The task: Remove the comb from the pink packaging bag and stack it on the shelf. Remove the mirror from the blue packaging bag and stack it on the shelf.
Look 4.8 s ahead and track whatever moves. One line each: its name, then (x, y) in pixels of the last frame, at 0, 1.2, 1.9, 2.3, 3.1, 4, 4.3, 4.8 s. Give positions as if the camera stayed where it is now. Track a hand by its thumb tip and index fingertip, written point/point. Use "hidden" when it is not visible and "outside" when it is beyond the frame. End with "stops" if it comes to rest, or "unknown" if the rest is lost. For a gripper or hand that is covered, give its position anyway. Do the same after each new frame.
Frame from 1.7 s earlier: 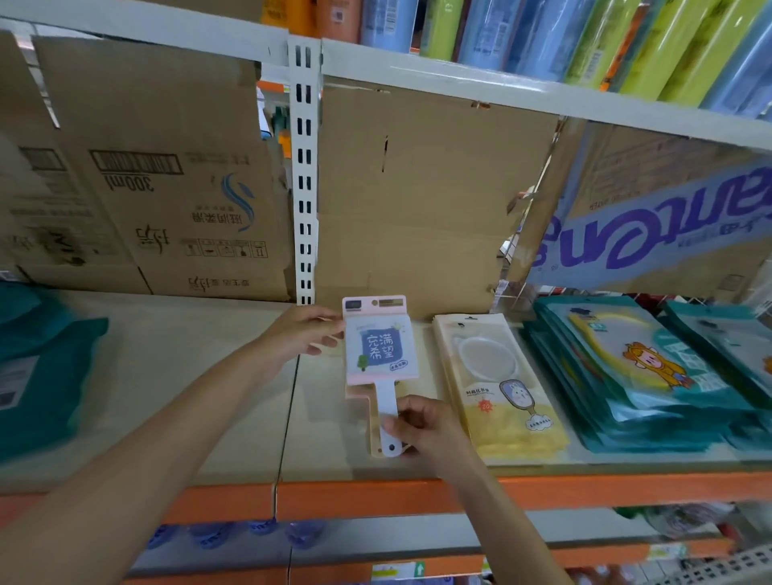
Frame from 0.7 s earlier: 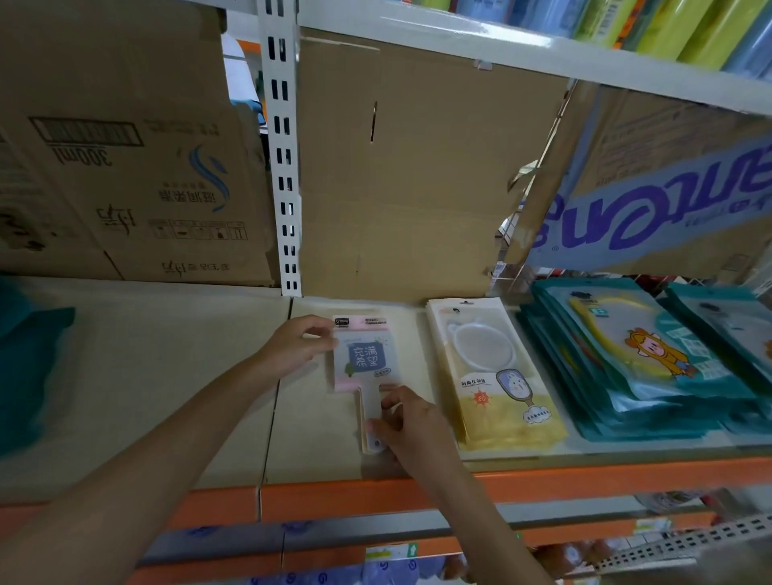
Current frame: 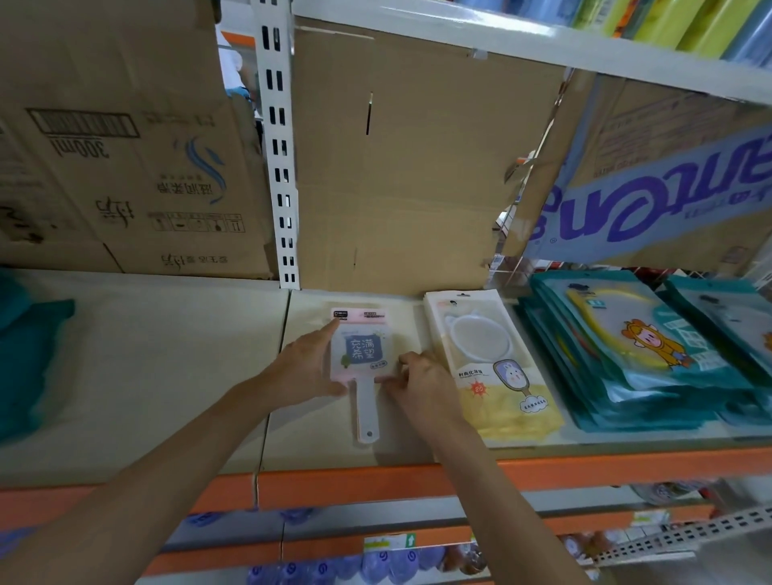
left hand: (350, 388)/(337, 313) (347, 365)/(329, 301) (234, 407)/(226, 331) (101, 499)/(87, 398) outside outside outside outside
right hand: (386, 373)/(400, 364) (401, 368)/(400, 322) (298, 405)/(314, 343) (200, 475)/(216, 393) outside outside/(35, 283) outside/(18, 287) outside

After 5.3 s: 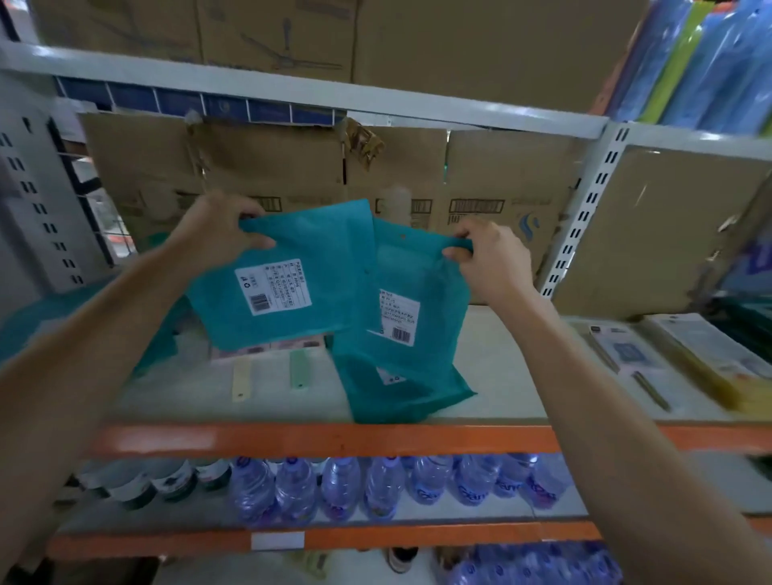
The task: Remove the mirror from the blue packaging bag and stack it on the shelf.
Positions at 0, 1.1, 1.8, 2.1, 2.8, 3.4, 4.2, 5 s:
teal mirror pouch with cartoon print: (283, 277) (620, 282) (708, 239) outside outside outside outside outside
teal mirror pouch with cartoon print: (408, 304) (753, 307) outside outside outside outside outside outside
left hand: (277, 240)/(267, 225) (612, 248)/(614, 237) (700, 211)/(703, 198) outside outside outside outside outside
right hand: (447, 241)/(453, 235) outside outside outside outside outside outside outside

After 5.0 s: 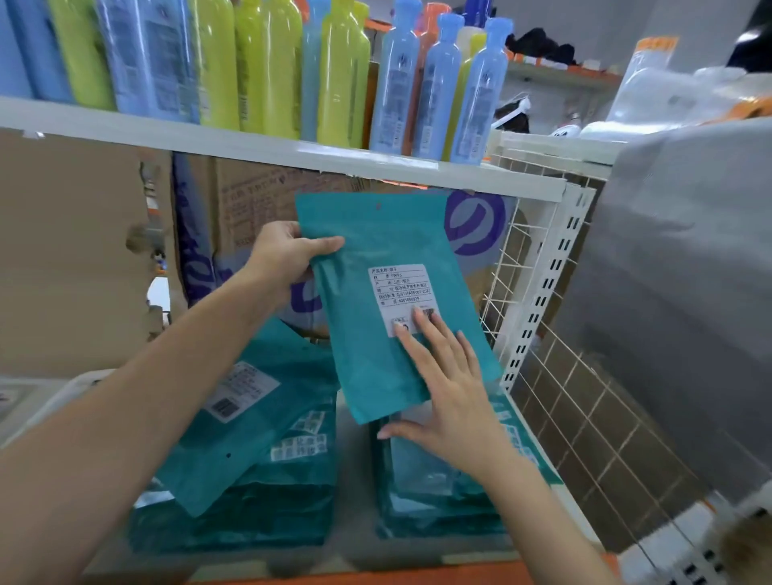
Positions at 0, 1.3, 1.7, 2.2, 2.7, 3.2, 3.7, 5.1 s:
teal mirror pouch with cartoon print: (392, 302) (394, 300) (352, 330) (468, 380) (569, 434) (565, 438) (561, 441) (567, 456)
left hand: (345, 239)/(344, 232) (368, 329)/(352, 287) (346, 322)/(348, 299) (379, 334)/(385, 319) (417, 376)/(410, 359) (409, 387)/(386, 359) (417, 378)/(408, 366) (435, 417)/(410, 394)
right hand: (371, 423)/(397, 321) (497, 345)/(487, 331) (463, 379)/(469, 370) (494, 417)/(506, 379) (521, 461)/(524, 421) (523, 456)/(520, 423) (507, 418)/(515, 396) (488, 415)/(492, 410)

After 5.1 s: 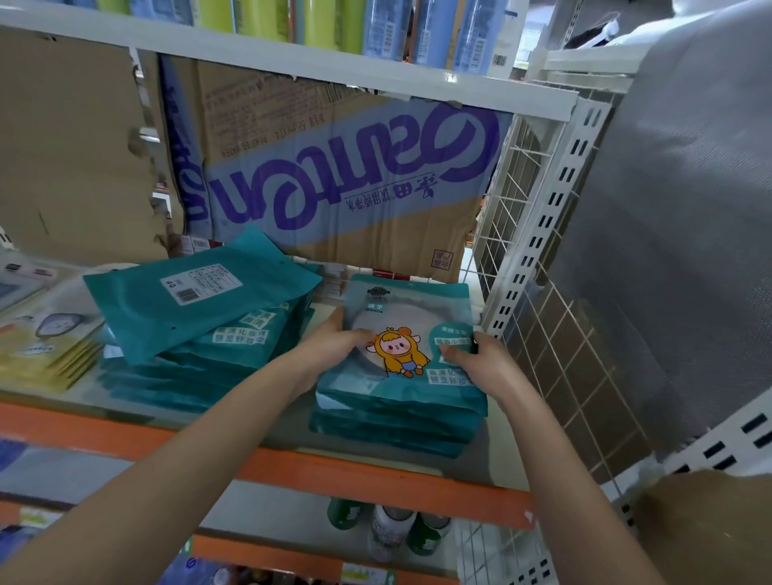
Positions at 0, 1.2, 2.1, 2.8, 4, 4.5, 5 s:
teal mirror pouch with cartoon print: (199, 293) (222, 300) (193, 234) (213, 244) (188, 180) (178, 175) (158, 233)
teal mirror pouch with cartoon print: (404, 341) (139, 261) stops
left hand: (376, 333)/(364, 312) (155, 271)/(180, 225) (116, 190)/(174, 197) (172, 208)/(176, 209) (127, 224)/(183, 215) (176, 223)/(188, 192) (148, 226)/(175, 192)
right hand: (437, 342)/(446, 341) (293, 283)/(303, 291) (260, 152)/(251, 145) (217, 197)/(255, 173) (261, 228)/(270, 216) (239, 243)/(267, 226) (254, 277)/(287, 261)

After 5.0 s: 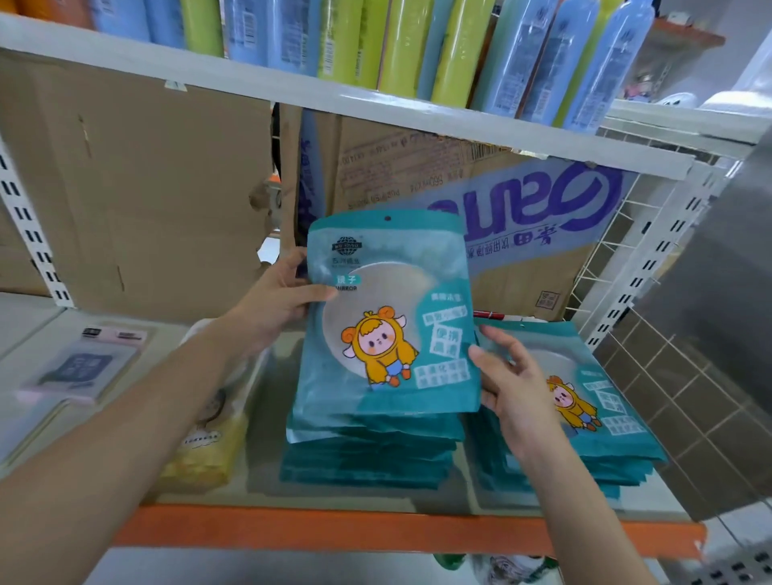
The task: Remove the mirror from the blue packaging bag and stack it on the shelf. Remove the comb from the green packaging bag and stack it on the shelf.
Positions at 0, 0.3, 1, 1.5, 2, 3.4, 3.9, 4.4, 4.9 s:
teal mirror pouch with cartoon print: (386, 316) (375, 345) (373, 362) (373, 360) (373, 363) (390, 352) stops
left hand: (336, 300)/(337, 257) (337, 314)/(336, 288) (336, 329)/(334, 316) (344, 335)/(337, 313) (352, 355)/(339, 316) outside outside outside outside
right hand: (468, 351)/(473, 327) (423, 392)/(444, 345) (431, 397)/(444, 376) (431, 390)/(452, 360) (430, 395)/(424, 385) outside outside outside outside

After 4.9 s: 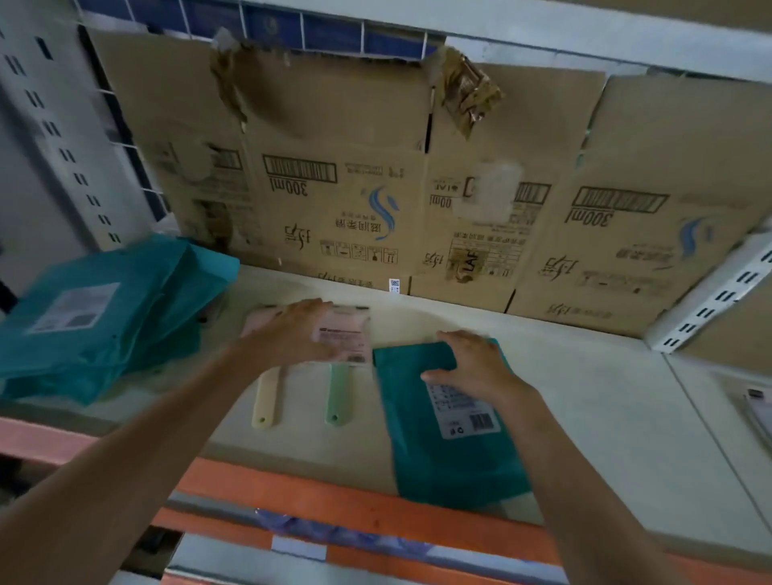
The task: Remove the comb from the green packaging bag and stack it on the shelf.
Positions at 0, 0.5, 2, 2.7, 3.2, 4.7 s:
teal pouch with white label: (452, 422) (452, 424) (477, 387) (677, 399) outside outside
green-handled hand mirror in pink packaging: (344, 340) (343, 343) (347, 328) (499, 305) outside (738, 422)
left hand: (344, 349)/(332, 298) (348, 360)/(350, 301) (349, 302)/(351, 287) (518, 267)/(521, 265) outside (757, 405)/(732, 381)
right hand: (418, 373)/(435, 329) (432, 365)/(433, 340) (483, 307)/(483, 302) (747, 325)/(743, 318) outside outside

